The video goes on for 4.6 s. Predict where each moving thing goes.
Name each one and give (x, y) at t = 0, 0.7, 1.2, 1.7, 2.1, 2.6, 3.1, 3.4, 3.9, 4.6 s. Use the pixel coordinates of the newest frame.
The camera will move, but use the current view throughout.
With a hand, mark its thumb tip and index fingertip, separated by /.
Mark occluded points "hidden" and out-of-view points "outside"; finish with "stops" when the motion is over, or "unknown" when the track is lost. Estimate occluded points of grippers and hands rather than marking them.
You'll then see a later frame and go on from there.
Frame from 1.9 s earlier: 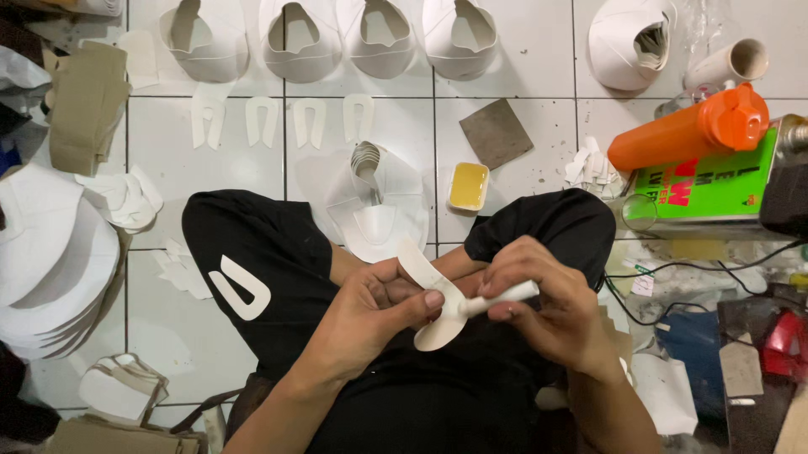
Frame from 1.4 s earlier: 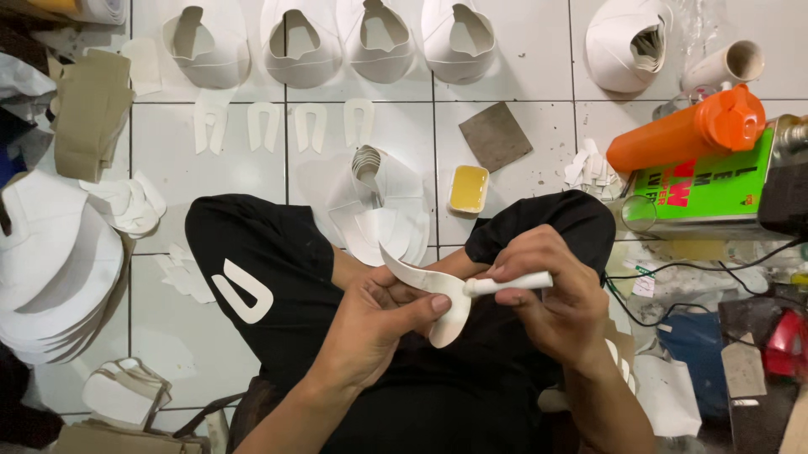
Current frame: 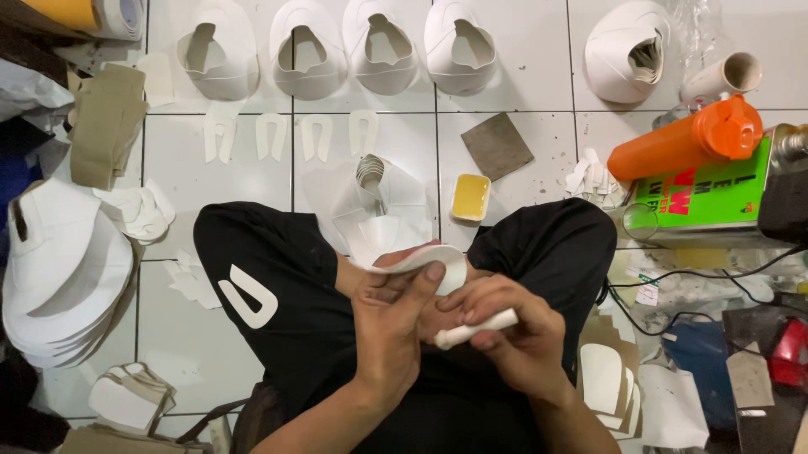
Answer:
white glue applicator stick: (477, 328) (499, 292) (500, 182) (475, 194) (481, 204) (512, 195) (474, 266) (466, 265) (497, 270) (502, 264)
white U-shaped cutout: (427, 265) (436, 294) (404, 273) (400, 272) (404, 276) (415, 290) (434, 318) (442, 327) (437, 317) (443, 306)
left hand: (441, 275)/(432, 256) (448, 322)/(454, 301) (416, 285)/(411, 279) (413, 275)/(408, 273) (418, 272)/(415, 271) (430, 292)/(425, 290) (451, 321)/(448, 318) (454, 328)/(450, 325) (452, 313)/(456, 320) (448, 294)/(449, 289)
right hand: (480, 346)/(470, 331) (494, 302)/(486, 301) (492, 193)/(498, 181) (469, 205)/(471, 200) (471, 211)/(479, 210) (512, 193)/(510, 195) (471, 277)/(462, 267) (466, 271)/(459, 263) (497, 280)/(493, 271) (500, 273)/(499, 261)

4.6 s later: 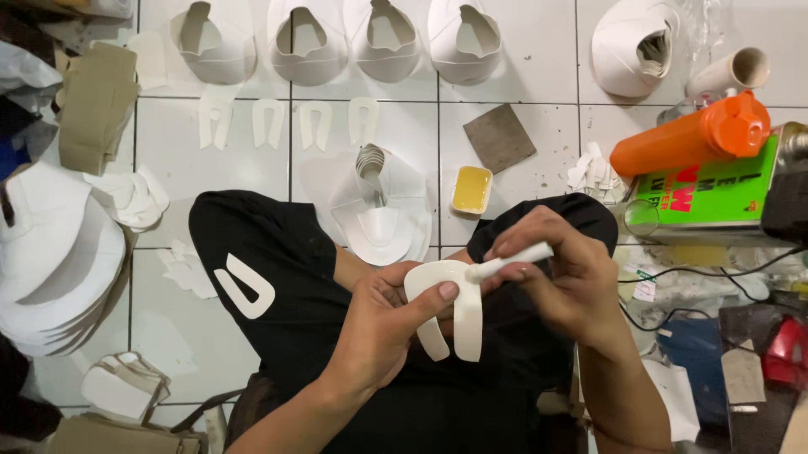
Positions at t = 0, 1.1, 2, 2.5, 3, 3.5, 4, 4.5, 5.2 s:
white glue applicator stick: (509, 262) (502, 295) (496, 312) (512, 313) (564, 247) (558, 230) (559, 234) (558, 236) (479, 185)
white U-shaped cutout: (446, 303) (430, 277) (428, 271) (427, 262) (405, 161) (422, 119) (432, 106) (407, 126) (407, 121)
left hand: (452, 292)/(452, 286) (446, 290)/(431, 266) (446, 287)/(431, 251) (445, 277)/(427, 248) (420, 165)/(392, 141) (428, 107)/(423, 113) (426, 98)/(427, 99) (405, 109)/(390, 110) (212, 279)/(190, 288)
right hand: (507, 271)/(505, 259) (495, 310)/(491, 296) (487, 335)/(490, 318) (501, 334)/(506, 314) (568, 251)/(568, 248) (564, 233)/(561, 231) (562, 236)/(561, 235) (562, 238)/(561, 237) (470, 194)/(474, 188)

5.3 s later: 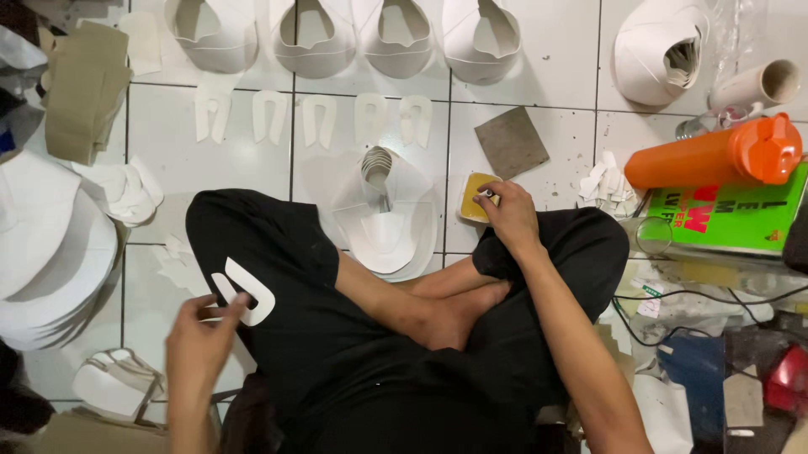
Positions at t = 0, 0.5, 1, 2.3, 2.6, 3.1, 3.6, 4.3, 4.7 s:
white glue applicator stick: (487, 194) (493, 209) (493, 209) (581, 236) (493, 210) (555, 271) (544, 298) (550, 320) (548, 352)
white U-shaped cutout: (244, 291) (236, 300) (311, 267) (441, 294) (409, 271) (459, 309) (482, 343) (487, 347) (473, 336)
left hand: (243, 305)/(220, 310) (211, 301)/(219, 305) (328, 283)/(326, 250) (453, 277)/(450, 264) (419, 258)/(416, 247) (473, 296)/(469, 276) (502, 333)/(494, 311) (495, 315)/(495, 312) (476, 297)/(478, 291)
right hand: (478, 204)/(481, 198) (487, 213)/(491, 216) (487, 213)/(494, 216) (592, 240)/(587, 239) (485, 210)/(497, 219) (577, 265)/(555, 265) (548, 297)/(543, 293) (549, 326)/(542, 317) (545, 355)/(540, 347)

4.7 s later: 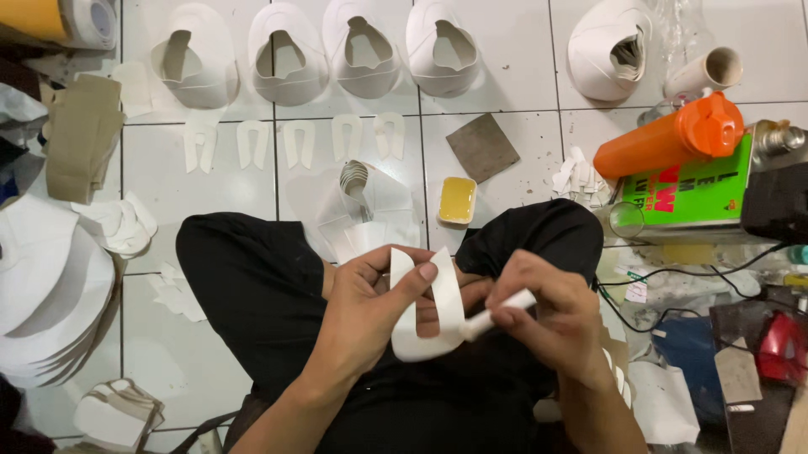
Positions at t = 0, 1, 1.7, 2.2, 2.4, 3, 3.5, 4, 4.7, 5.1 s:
white glue applicator stick: (499, 314) (495, 277) (482, 306) (494, 293) (491, 292) (481, 313) (483, 335) (461, 329) (462, 298) (465, 194)
white U-shaped cutout: (427, 305) (431, 295) (416, 285) (415, 285) (402, 281) (405, 268) (404, 268) (423, 251) (411, 285) (369, 257)
left hand: (432, 273)/(436, 269) (445, 313)/(447, 305) (429, 294)/(428, 289) (438, 293)/(424, 288) (432, 290)/(427, 264) (433, 278)/(424, 271) (426, 274)/(417, 259) (428, 257)/(422, 261) (414, 299)/(435, 290) (392, 271)/(387, 260)
right hand: (494, 315)/(493, 312) (499, 289)/(494, 275) (481, 319)/(481, 302) (489, 310)/(488, 292) (485, 311)/(488, 291) (473, 333)/(477, 313) (477, 359)/(477, 333) (478, 345)/(459, 325) (454, 309)/(447, 301) (458, 202)/(462, 198)

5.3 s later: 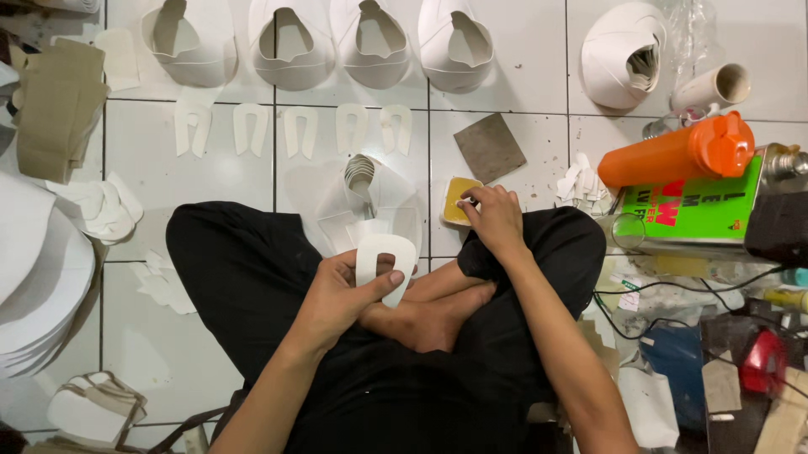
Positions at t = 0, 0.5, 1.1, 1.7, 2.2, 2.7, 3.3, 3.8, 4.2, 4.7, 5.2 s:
white glue applicator stick: (467, 201) (469, 219) (515, 197) (501, 270) (500, 264) (498, 266) (463, 342) (462, 359) (480, 259) (482, 265) (483, 270)
white U-shaped cutout: (385, 266) (394, 272) (416, 291) (434, 309) (436, 305) (431, 300) (422, 269) (417, 281) (425, 299) (424, 290) (425, 290)
left hand: (410, 282)/(398, 265) (419, 280)/(409, 272) (441, 296)/(427, 296) (459, 318)/(447, 315) (457, 307)/(450, 298) (449, 291)/(443, 286) (429, 259)/(428, 255) (438, 292)/(427, 294) (446, 314)/(439, 294) (442, 295)/(435, 283) (440, 298)/(436, 286)
right hand: (462, 211)/(463, 207) (461, 227)/(469, 225) (526, 200)/(518, 202) (506, 270)/(493, 265) (505, 268)/(493, 261) (504, 270)/(493, 261) (468, 346)/(457, 345) (463, 371)/(455, 363) (480, 269)/(475, 257) (484, 275)/(479, 262) (483, 280)/(479, 266)

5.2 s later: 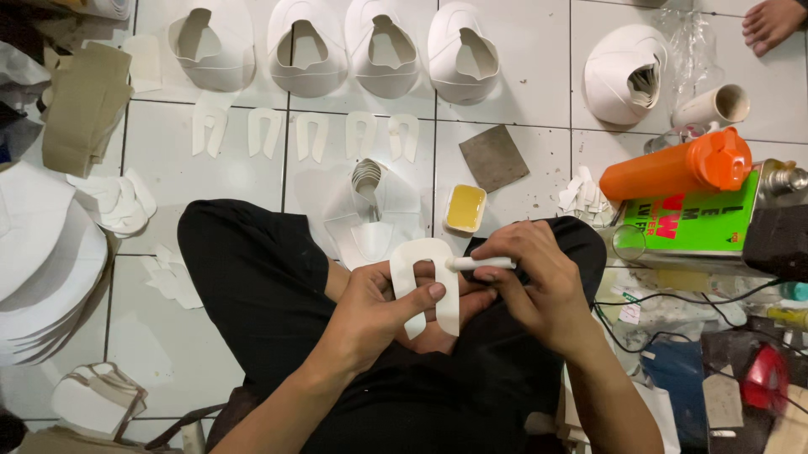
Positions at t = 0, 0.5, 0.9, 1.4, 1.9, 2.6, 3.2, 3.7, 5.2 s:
white glue applicator stick: (481, 264) (486, 290) (480, 305) (483, 314) (490, 316) (542, 229) (533, 207) (532, 209) (502, 186)
white U-shaped cutout: (424, 284) (420, 280) (414, 270) (408, 261) (414, 256) (419, 192) (442, 137) stops
left hand: (439, 292)/(435, 282) (441, 299)/(446, 282) (435, 285)/(442, 272) (429, 272)/(437, 267) (434, 272)/(443, 262) (431, 198)/(428, 193) (450, 128)/(441, 136) (447, 166)/(429, 150) (310, 172)/(310, 179)
right hand: (480, 273)/(477, 261) (490, 304)/(484, 290) (475, 320)/(472, 308) (482, 333)/(478, 317) (487, 334)/(489, 318) (552, 233)/(545, 229) (544, 209)/(535, 210) (543, 210)/(535, 211) (500, 199)/(509, 191)

